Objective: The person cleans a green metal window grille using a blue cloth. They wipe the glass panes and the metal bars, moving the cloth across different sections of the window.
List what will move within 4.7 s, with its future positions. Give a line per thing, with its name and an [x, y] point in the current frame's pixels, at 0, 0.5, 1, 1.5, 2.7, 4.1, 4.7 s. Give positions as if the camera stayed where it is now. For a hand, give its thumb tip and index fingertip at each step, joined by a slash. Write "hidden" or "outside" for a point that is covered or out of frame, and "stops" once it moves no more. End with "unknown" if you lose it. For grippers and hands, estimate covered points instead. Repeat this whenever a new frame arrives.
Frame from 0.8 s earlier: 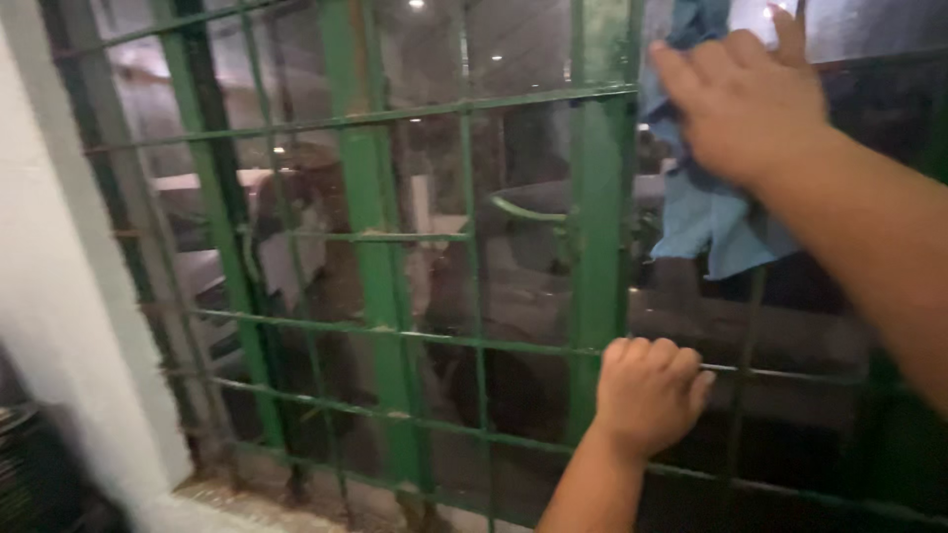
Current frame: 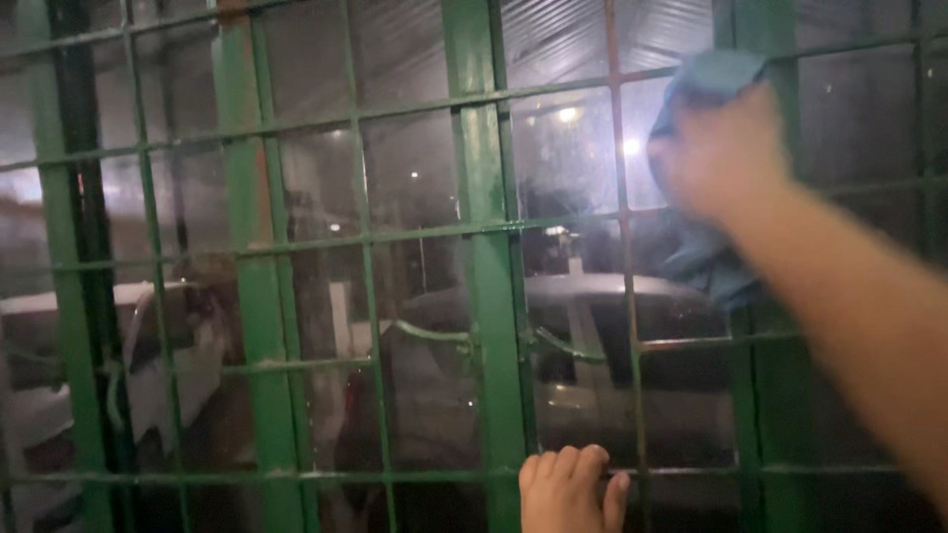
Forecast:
blue cloth: [711, 170] [711, 250] [665, 256] [686, 253] [692, 378] [586, 213] [681, 177]
left hand: [619, 477]/[600, 453] [614, 247]/[593, 212] [600, 251]/[595, 224] [605, 246]/[606, 213] [609, 263]/[607, 234] [523, 241]/[530, 206] [610, 251]/[591, 231]
right hand: [650, 147]/[675, 108] [714, 225]/[704, 196] [699, 237]/[694, 228] [688, 198]/[693, 167] [700, 325]/[682, 311] [567, 191]/[572, 166] [652, 193]/[640, 154]

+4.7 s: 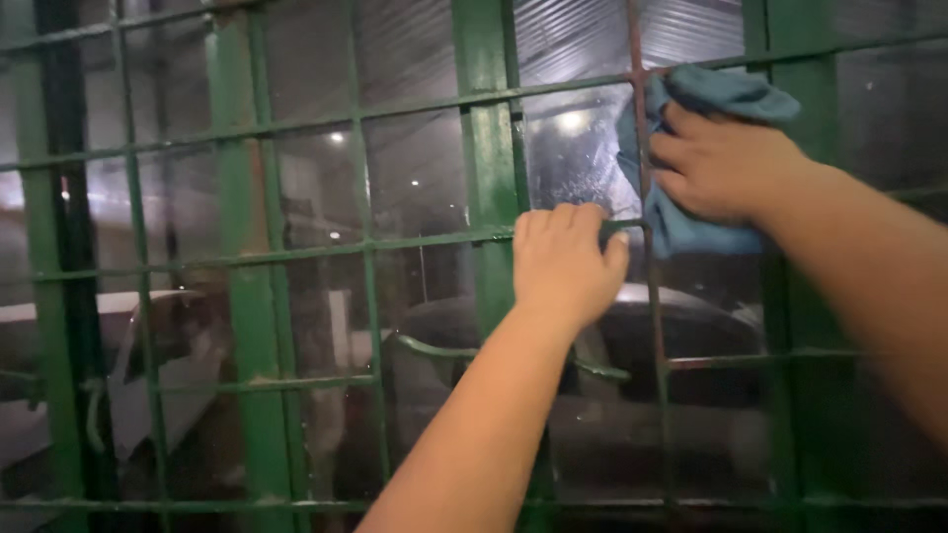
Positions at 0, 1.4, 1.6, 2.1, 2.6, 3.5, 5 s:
blue cloth: [696, 160] [673, 24] [696, 50] [692, 42] [557, 45] [557, 86] hidden
left hand: [624, 236]/[603, 215] [584, 109]/[563, 94] [574, 98]/[560, 98] [546, 103]/[555, 61] [478, 72]/[472, 14] [488, 80]/[479, 45] outside
right hand: [665, 178]/[653, 137] [649, 76]/[636, 49] [691, 59]/[686, 42] [692, 49]/[682, 14] [487, 43]/outside [553, 102]/[542, 83] outside

